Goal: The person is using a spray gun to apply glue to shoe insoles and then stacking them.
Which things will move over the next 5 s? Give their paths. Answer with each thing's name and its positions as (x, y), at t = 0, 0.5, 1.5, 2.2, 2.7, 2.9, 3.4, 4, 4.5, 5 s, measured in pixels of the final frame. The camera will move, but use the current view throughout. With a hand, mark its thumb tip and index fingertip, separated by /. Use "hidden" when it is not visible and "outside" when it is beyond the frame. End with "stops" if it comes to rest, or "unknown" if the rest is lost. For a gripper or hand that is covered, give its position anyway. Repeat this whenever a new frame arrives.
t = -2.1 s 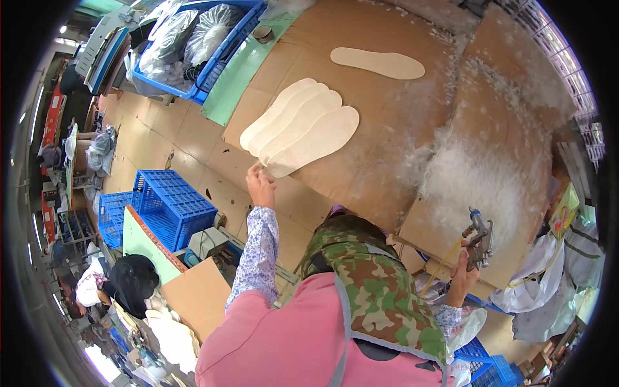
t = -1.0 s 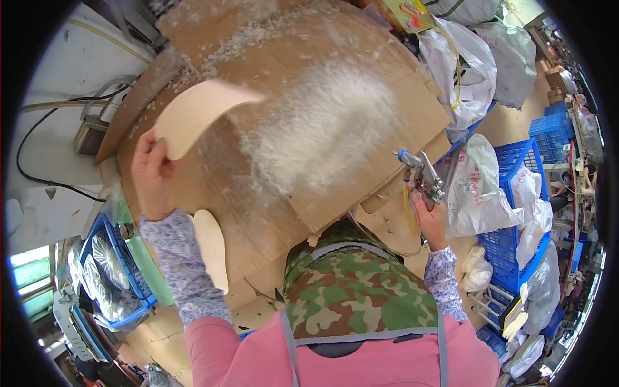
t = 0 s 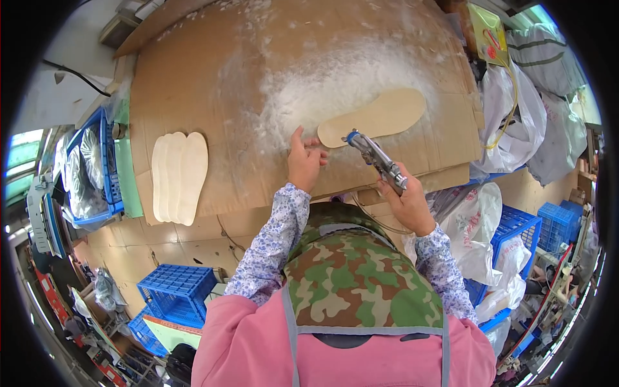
single beige insole: (372, 117) (372, 117) (372, 117) (372, 117) (372, 117) (372, 117) (372, 117) (375, 119) (369, 123) (207, 210)
metal glue spray gun: (376, 160) (421, 142) (421, 168) (377, 180) (430, 155) (442, 153) (393, 178) (445, 146) (468, 98) (460, 95)
left hand: (316, 149)/(301, 128) (319, 148)/(311, 128) (317, 150)/(316, 130) (318, 150)/(317, 130) (317, 149)/(315, 130) (315, 149)/(314, 130) (311, 148)/(303, 127) (314, 142)/(308, 129) (303, 141)/(306, 118) (193, 255)/(186, 236)
right hand: (383, 183)/(384, 169) (418, 164)/(421, 157) (416, 190)/(420, 183) (380, 202)/(383, 188) (424, 177)/(429, 169) (434, 176)/(439, 171) (397, 199)/(399, 185) (440, 168)/(443, 161) (470, 110)/(468, 107) (319, 172)/(303, 174)

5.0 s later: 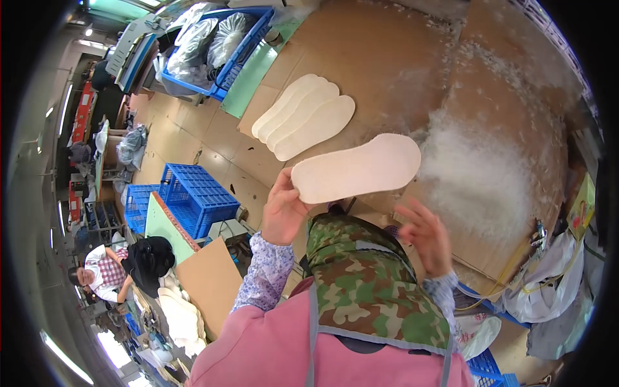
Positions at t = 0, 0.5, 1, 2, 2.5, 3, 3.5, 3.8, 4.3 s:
single beige insole: (356, 169) (326, 143) (326, 138) stops
left hand: (297, 190)/(303, 170) (283, 170)/(281, 160) (271, 174)/(271, 170) (270, 47)/(274, 41) (297, 22)/(296, 26) (423, 83)/(428, 86) (419, 116)/(435, 104) (415, 118)/(426, 104) (381, 163)/(384, 164)
right hand: (435, 212)/(418, 203) (355, 137)/(360, 133) (364, 141)/(374, 132) (350, 157)/(362, 148) (351, 152)/(362, 143) (409, 171)/(415, 159) (447, 128)/(454, 118) (437, 122)/(442, 114) (520, 104)/(523, 95)

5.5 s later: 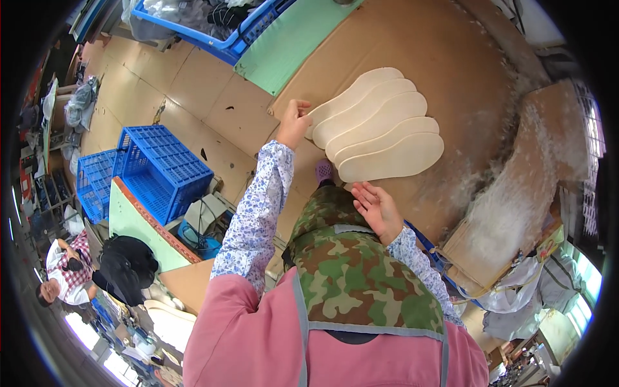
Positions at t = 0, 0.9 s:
single beige insole: (392, 159) (421, 165)
fanned stack of beige insoles: (369, 116) (373, 161)
left hand: (307, 121)/(303, 106) (358, 217)/(344, 197)
right hand: (370, 187)/(362, 183) (429, 196)/(411, 178)

